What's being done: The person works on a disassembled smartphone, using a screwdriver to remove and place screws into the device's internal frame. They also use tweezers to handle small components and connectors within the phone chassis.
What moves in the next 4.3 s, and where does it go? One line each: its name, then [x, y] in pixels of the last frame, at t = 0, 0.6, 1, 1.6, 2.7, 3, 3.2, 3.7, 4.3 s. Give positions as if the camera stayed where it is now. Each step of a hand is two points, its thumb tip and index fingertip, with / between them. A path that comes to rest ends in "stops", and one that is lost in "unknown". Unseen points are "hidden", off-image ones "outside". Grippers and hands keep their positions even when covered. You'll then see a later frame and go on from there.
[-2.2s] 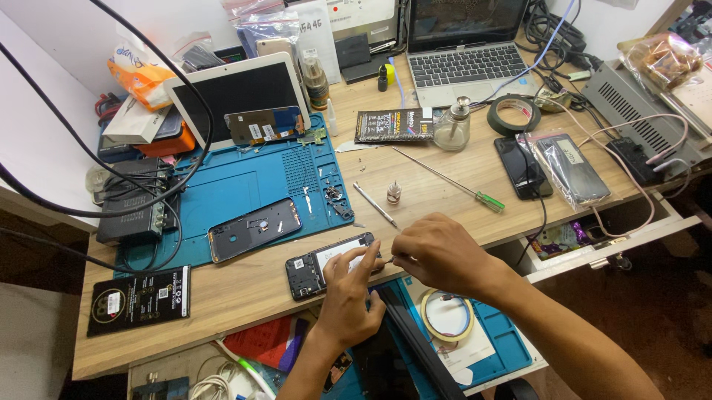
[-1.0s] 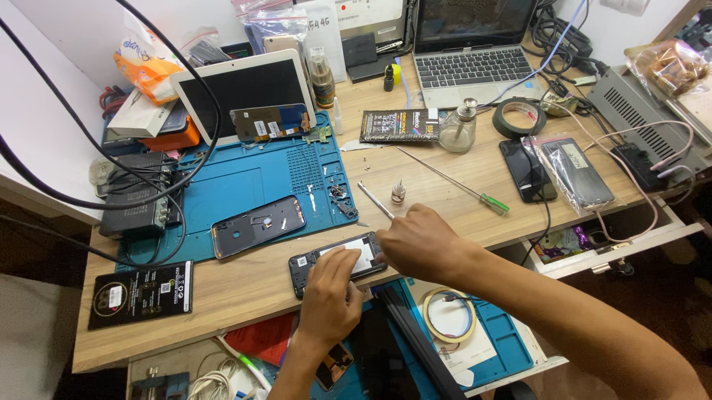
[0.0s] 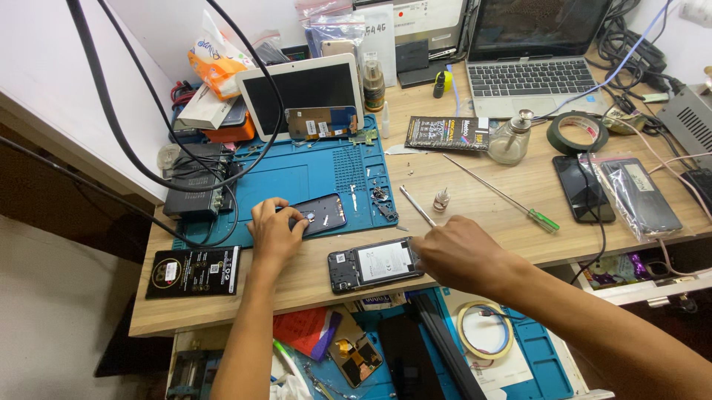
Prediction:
small precision screwdriver: hidden hidden [404, 243] [423, 239] [449, 247] [449, 248] [449, 249] [452, 250] [431, 256]
left hand: [305, 224]/[301, 222] [304, 220]/[301, 224] [304, 217]/[300, 215] [361, 250]/[363, 248] [400, 249]/[390, 230] [403, 249]/[394, 230] [405, 250]/[395, 230] [414, 255]/[404, 228] [397, 283]/[422, 236]
right hand: [425, 262]/[425, 253] [428, 266]/[423, 256] [427, 269]/[427, 253] [427, 263]/[437, 253] [454, 250]/[446, 244] [454, 252]/[446, 245] [455, 254]/[445, 245] [455, 255]/[444, 249] [438, 253]/[437, 255]

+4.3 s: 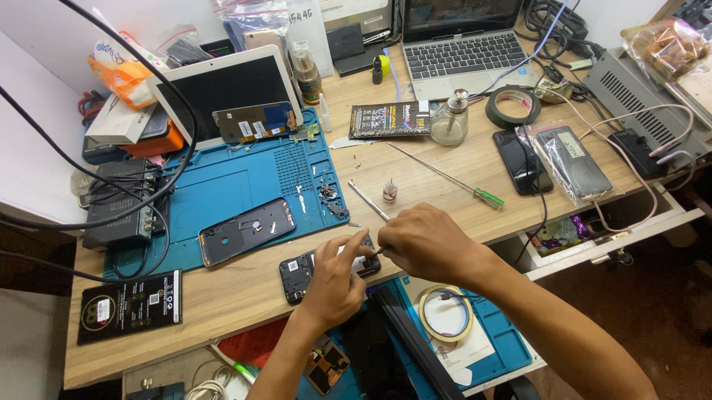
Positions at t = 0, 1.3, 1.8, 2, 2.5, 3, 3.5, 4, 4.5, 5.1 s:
left hand: [352, 281]/[370, 230] [299, 254]/[300, 232] [232, 243]/[233, 237] [227, 242]/[228, 237] [226, 245]/[224, 240] [228, 246]/[226, 241] [224, 246]/[222, 242] [355, 281]/[345, 251] [375, 270]/[371, 248] [374, 269]/[370, 253]
right hand: [388, 245]/[387, 247] [368, 247]/[380, 235] [371, 252]/[378, 239] [373, 250]/[373, 245] [371, 258]/[356, 235] [379, 245]/[366, 237] [372, 248]/[371, 237] [367, 259]/[361, 233] [385, 259]/[370, 243] [372, 244]/[382, 239]

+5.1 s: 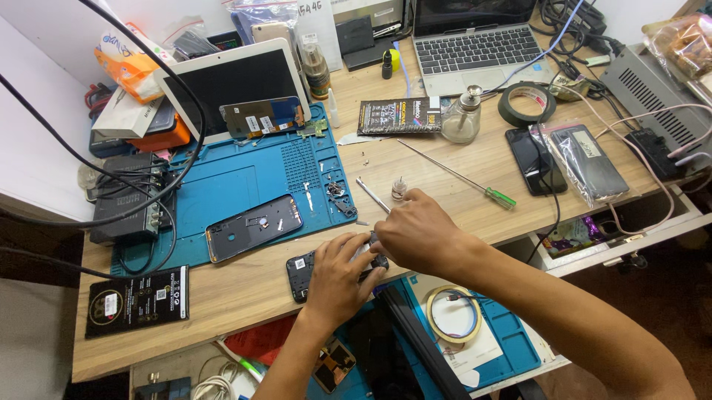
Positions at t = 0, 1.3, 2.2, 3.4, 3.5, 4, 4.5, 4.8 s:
small precision screwdriver: hidden [397, 221] [431, 248] [434, 252] [435, 251] [433, 251] [431, 248] [420, 237]
left hand: [383, 269]/[378, 252] [384, 271]/[376, 242] [261, 236]/[258, 238] [261, 229]/[256, 228] [260, 228]/[257, 228] [254, 225]/[255, 230] [260, 233]/[256, 228] [307, 225]/[299, 217]
right hand: [381, 243]/[392, 238] [405, 222]/[403, 216] [436, 252]/[436, 247] [439, 255]/[434, 248] [438, 253]/[435, 247] [437, 253]/[433, 247] [435, 249]/[431, 245] [422, 239]/[418, 234]

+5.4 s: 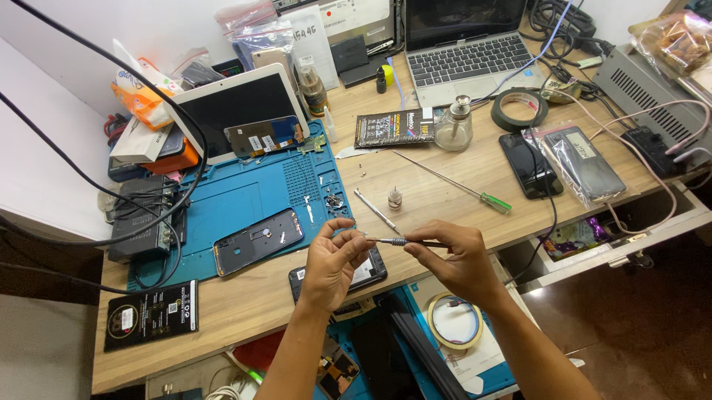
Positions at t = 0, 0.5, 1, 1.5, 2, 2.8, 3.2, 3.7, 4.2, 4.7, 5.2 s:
small precision screwdriver: [405, 241] [403, 243] [401, 238] [380, 243] [372, 246] hidden hidden hidden hidden [372, 235] [367, 238]
left hand: [363, 239]/[351, 224] [365, 241]/[353, 224] [381, 257]/[368, 223] [348, 276]/[368, 226] [349, 285]/[366, 231] [349, 286]/[364, 232] [351, 287]/[361, 233] [353, 274]/[363, 220] [355, 273]/[364, 222] [329, 279]/[341, 234] [254, 250]/[253, 248]
right hand: [409, 243]/[402, 237] [404, 247]/[398, 242] [406, 239]/[395, 237] [387, 237]/[384, 238] [376, 241]/[378, 242] [375, 242]/[370, 246] [374, 243]/[372, 240] [374, 235]/[376, 230] [374, 233]/[374, 230] [361, 228]/[380, 222] [374, 238]/[369, 220]

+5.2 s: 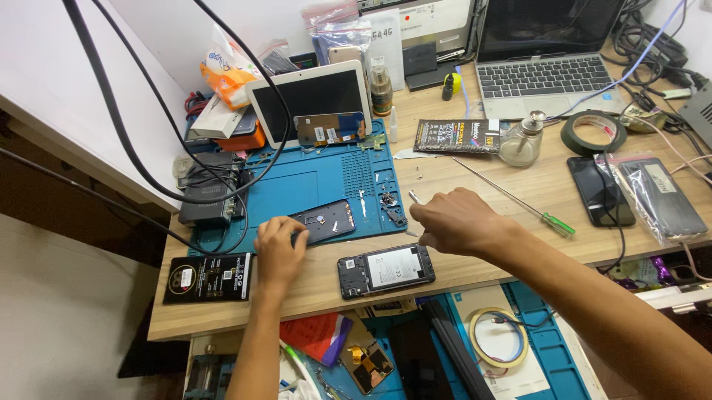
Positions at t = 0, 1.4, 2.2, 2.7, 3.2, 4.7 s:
small precision screwdriver: [421, 239] [422, 239] [436, 221] [444, 222] [448, 215] [454, 233]
left hand: [307, 234]/[305, 232] [372, 262]/[381, 256] [391, 237]/[402, 234] [400, 225]/[394, 210] [409, 222]/[404, 209] [306, 233]/[307, 223]
right hand: [428, 240]/[425, 222] [425, 240]/[434, 226] [435, 229]/[441, 223] [447, 231]/[449, 219] [451, 224]/[454, 212] [454, 238]/[447, 222]

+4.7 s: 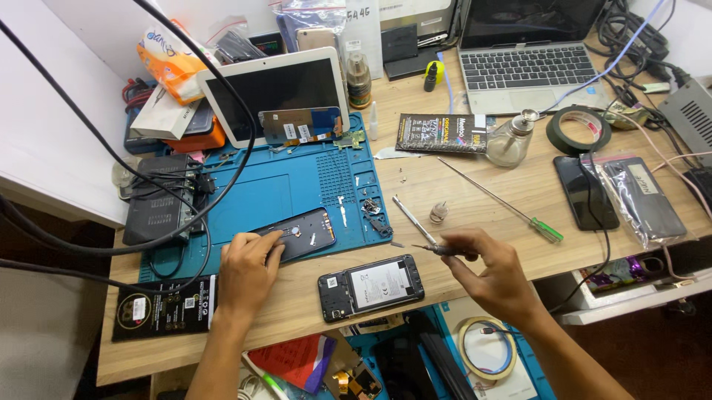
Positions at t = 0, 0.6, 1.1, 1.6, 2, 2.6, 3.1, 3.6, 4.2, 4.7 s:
opened black smartphone with white battery: [370, 288] [367, 297] [348, 295] [368, 278] [359, 283] [363, 286] [363, 287] [351, 300] [367, 301] [372, 294]
small precision screwdriver: [447, 251] [416, 286] [458, 301] [452, 310] [445, 311] [446, 312] [449, 310] [437, 326] [421, 347] [421, 328]
left hand: [279, 247]/[280, 237] [375, 353]/[380, 335] [364, 314]/[368, 296] [372, 296]/[378, 279] [370, 298]/[376, 287] [371, 299]/[376, 285] [373, 298]/[377, 283] [374, 310]/[373, 302] [383, 308]/[398, 309] [283, 248]/[283, 244]
right hand: [447, 256]/[440, 241] [411, 303]/[403, 267] [433, 311]/[424, 297] [415, 321]/[421, 312] [411, 319]/[415, 312] [412, 320]/[415, 313] [414, 317]/[417, 309] [403, 342]/[409, 313] [426, 327]/[415, 315] [435, 310]/[421, 301]

